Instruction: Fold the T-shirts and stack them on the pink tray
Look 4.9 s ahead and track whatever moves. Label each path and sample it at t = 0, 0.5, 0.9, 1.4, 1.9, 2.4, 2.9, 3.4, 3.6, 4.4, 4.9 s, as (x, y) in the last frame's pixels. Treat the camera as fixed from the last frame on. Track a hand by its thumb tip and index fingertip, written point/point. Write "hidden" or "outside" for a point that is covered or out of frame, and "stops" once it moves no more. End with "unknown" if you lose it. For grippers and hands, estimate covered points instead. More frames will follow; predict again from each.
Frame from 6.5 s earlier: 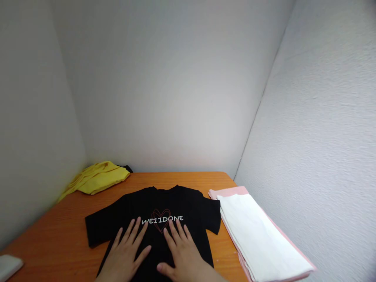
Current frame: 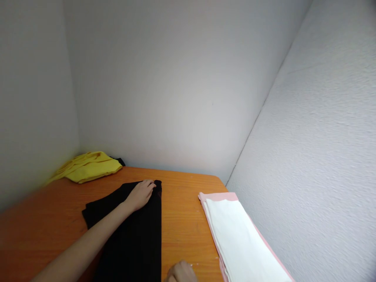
black T-shirt with heart print: (134, 233) (135, 223) (134, 229) (127, 231) (128, 220) (129, 224) (136, 224) (137, 231) (137, 234) stops
left hand: (152, 190)/(156, 187) (161, 194)/(164, 185) (158, 194)/(162, 186) (103, 200)/(101, 197) (97, 199)/(94, 197) (112, 189)/(110, 192) (144, 186)/(141, 193) (136, 198)/(143, 194) (135, 201)/(141, 199) (135, 206)/(143, 195) unknown

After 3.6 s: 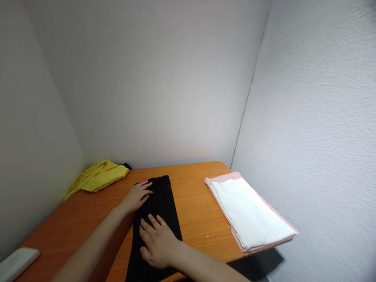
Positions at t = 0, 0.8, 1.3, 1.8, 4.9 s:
black T-shirt with heart print: (156, 222) (155, 222) (156, 221) (156, 230) (157, 219)
right hand: (140, 252)/(137, 229) (137, 241)/(135, 220) (134, 281)/(129, 251) outside/(143, 269) (172, 203)/(177, 207)

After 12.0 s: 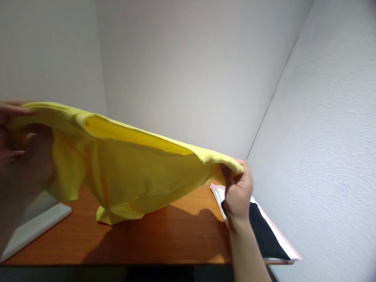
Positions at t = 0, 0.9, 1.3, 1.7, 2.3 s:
yellow T-shirt: (135, 168) (169, 188) (168, 207) (168, 199) (169, 206)
right hand: (225, 166)/(227, 162) (233, 134)/(237, 129) (185, 179)/(188, 173) (183, 187)/(188, 180) (179, 191)/(184, 183)

